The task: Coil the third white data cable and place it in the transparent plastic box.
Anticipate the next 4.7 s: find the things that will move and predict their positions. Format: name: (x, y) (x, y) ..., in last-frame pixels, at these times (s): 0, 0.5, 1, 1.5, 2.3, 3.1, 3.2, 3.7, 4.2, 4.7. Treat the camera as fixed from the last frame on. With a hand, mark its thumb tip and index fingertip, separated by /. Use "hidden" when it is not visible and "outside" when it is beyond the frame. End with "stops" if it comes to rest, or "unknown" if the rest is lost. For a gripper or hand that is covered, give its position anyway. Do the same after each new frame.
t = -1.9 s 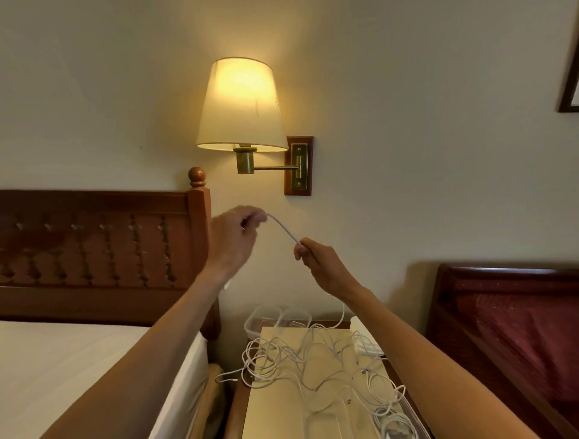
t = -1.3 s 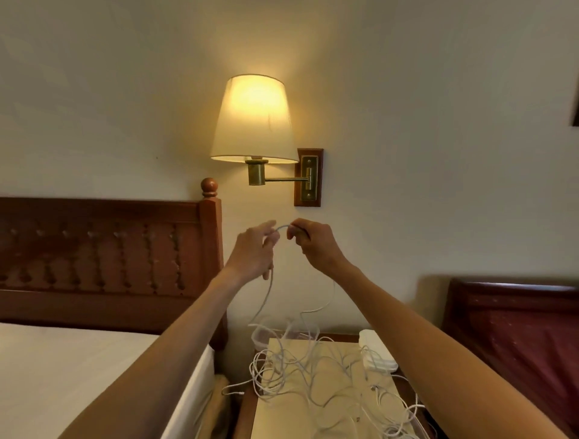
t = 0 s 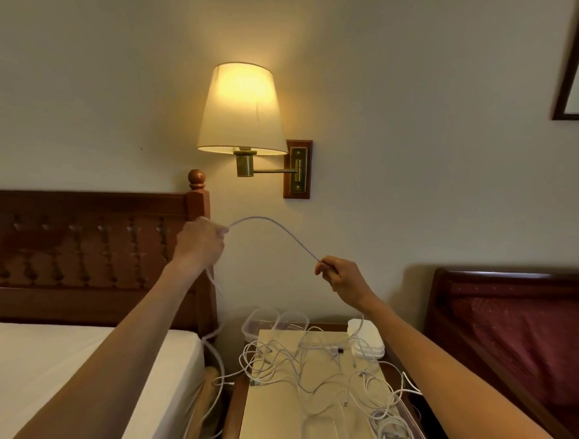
white data cable: (262, 218) (283, 234) (318, 258) (306, 247) (337, 272) (329, 250) (336, 237) (356, 246) (342, 262) (332, 268)
left hand: (216, 233)/(227, 228) (253, 228)/(264, 234) (311, 257)/(312, 273) (285, 262)/(284, 272) (349, 234)/(340, 246) (328, 226)/(333, 249) (320, 244)/(322, 265) (345, 290)/(324, 310) (344, 230)/(335, 233) (338, 217)/(338, 247)
right hand: (323, 266)/(317, 277) (342, 255)/(337, 273) (335, 252)/(335, 273) (371, 233)/(372, 242) (350, 233)/(330, 251) (357, 225)/(356, 233) (369, 221)/(370, 226) (369, 217)/(362, 230) (353, 233)/(339, 256) (352, 229)/(350, 241)

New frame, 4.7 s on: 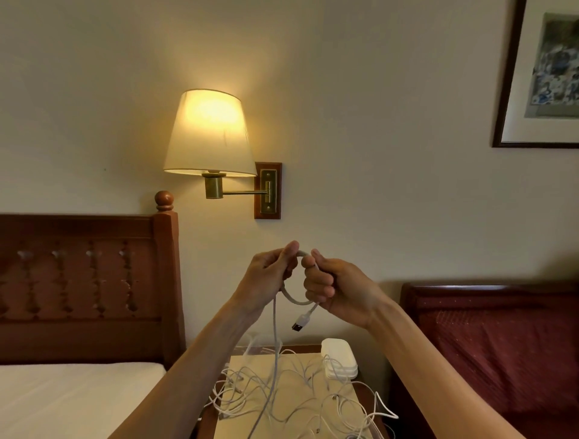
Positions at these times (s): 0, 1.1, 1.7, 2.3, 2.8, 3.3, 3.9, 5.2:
white data cable: (292, 291) (329, 274) (307, 267) (320, 263) (304, 283) (302, 287) (332, 255) (301, 278)
left hand: (297, 241)/(299, 269) (322, 262)/(315, 272) (289, 244)/(285, 264) (325, 307)/(311, 314) (308, 256)/(291, 255) (302, 245)/(309, 268) (255, 285)/(254, 302) (297, 244)/(289, 278)
right hand: (311, 252)/(308, 265) (315, 240)/(302, 264) (324, 240)/(327, 250) (321, 234)/(311, 254) (311, 251)/(299, 276) (315, 256)/(314, 271) (353, 231)/(353, 240) (313, 247)/(301, 266)

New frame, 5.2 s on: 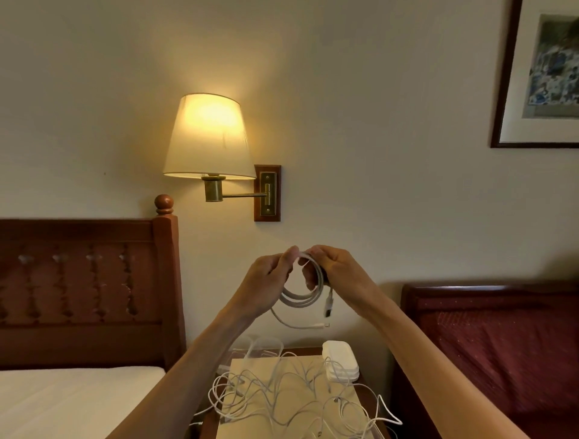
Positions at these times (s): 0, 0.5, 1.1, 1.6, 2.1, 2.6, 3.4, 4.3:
white data cable: (301, 281) (299, 282) (293, 275) (296, 277) (318, 271) (317, 274) (297, 280) (308, 265)
left hand: (296, 246)/(289, 280) (293, 253)/(292, 281) (281, 241)/(282, 274) (286, 240)/(282, 275) (282, 273)/(286, 295) (229, 286)/(234, 291) (287, 288)/(296, 287) (285, 295)/(318, 338)
right hand: (312, 249)/(301, 268) (317, 259)/(312, 262) (305, 269)/(325, 258) (316, 294)/(308, 273) (340, 247)/(335, 258) (338, 252)/(335, 259) (320, 261)/(314, 272) (327, 242)/(320, 254)

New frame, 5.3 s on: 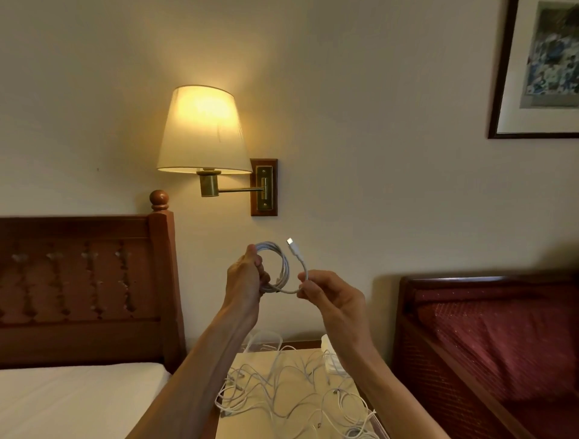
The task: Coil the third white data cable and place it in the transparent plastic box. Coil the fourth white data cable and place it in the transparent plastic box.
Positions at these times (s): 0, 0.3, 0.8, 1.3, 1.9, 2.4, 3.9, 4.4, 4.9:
white data cable: (272, 268) (288, 271) (292, 282) (302, 329) outside stops
left hand: (252, 248)/(263, 265) (268, 249)/(271, 270) (273, 264)/(270, 284) (261, 313)/(285, 335) outside outside outside/(261, 437) stops
right hand: (306, 284)/(300, 277) (326, 266)/(317, 265) (309, 263)/(293, 265) (317, 319)/(308, 314) outside outside (270, 368)/(264, 363) (268, 367)/(265, 367) (268, 401)/(273, 406)

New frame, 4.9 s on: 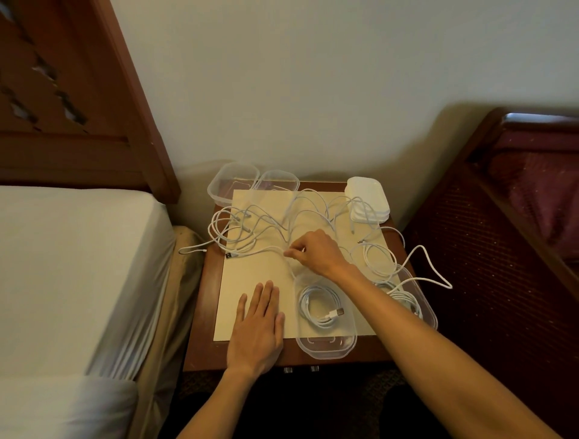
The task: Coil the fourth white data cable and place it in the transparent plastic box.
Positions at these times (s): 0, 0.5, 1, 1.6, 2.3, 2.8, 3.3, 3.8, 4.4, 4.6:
white data cable: (284, 253) (291, 181) (281, 87) (341, 146) (346, 32) (544, 64) outside outside (448, 48) outside
left hand: (280, 311)/(274, 284) (277, 218)/(266, 183) (248, 48)/(254, 54) (383, 113)/(395, 137) (281, 89)/(294, 131) unknown
right hand: (284, 250)/(288, 254) (314, 185)/(308, 187) (391, 181)/(382, 193) (443, 121)/(429, 159) unknown

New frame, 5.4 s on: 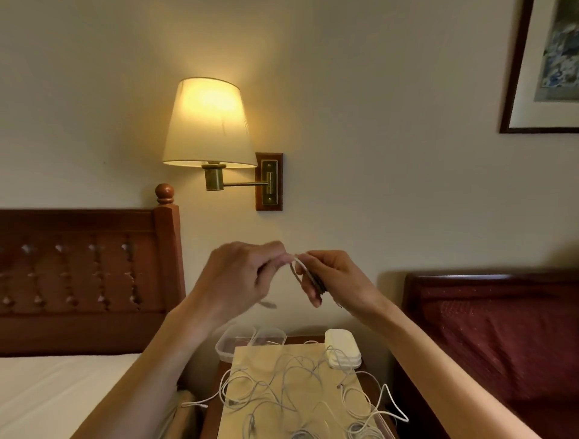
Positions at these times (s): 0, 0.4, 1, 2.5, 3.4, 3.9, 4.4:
white data cable: (306, 274) (303, 279) (298, 272) (291, 269) (294, 277) (291, 275) (288, 271)
left hand: (292, 258)/(288, 269) (269, 255)/(264, 269) (266, 284)/(266, 283) (285, 235)/(303, 263) (282, 252)/(291, 280) (276, 249)/(277, 271) (266, 249)/(270, 265)
right hand: (305, 252)/(296, 277) (317, 252)/(318, 266) (315, 251)/(323, 257) (299, 241)/(306, 257) (317, 260)/(309, 262) (307, 267)/(307, 265) (296, 322)/(282, 305)

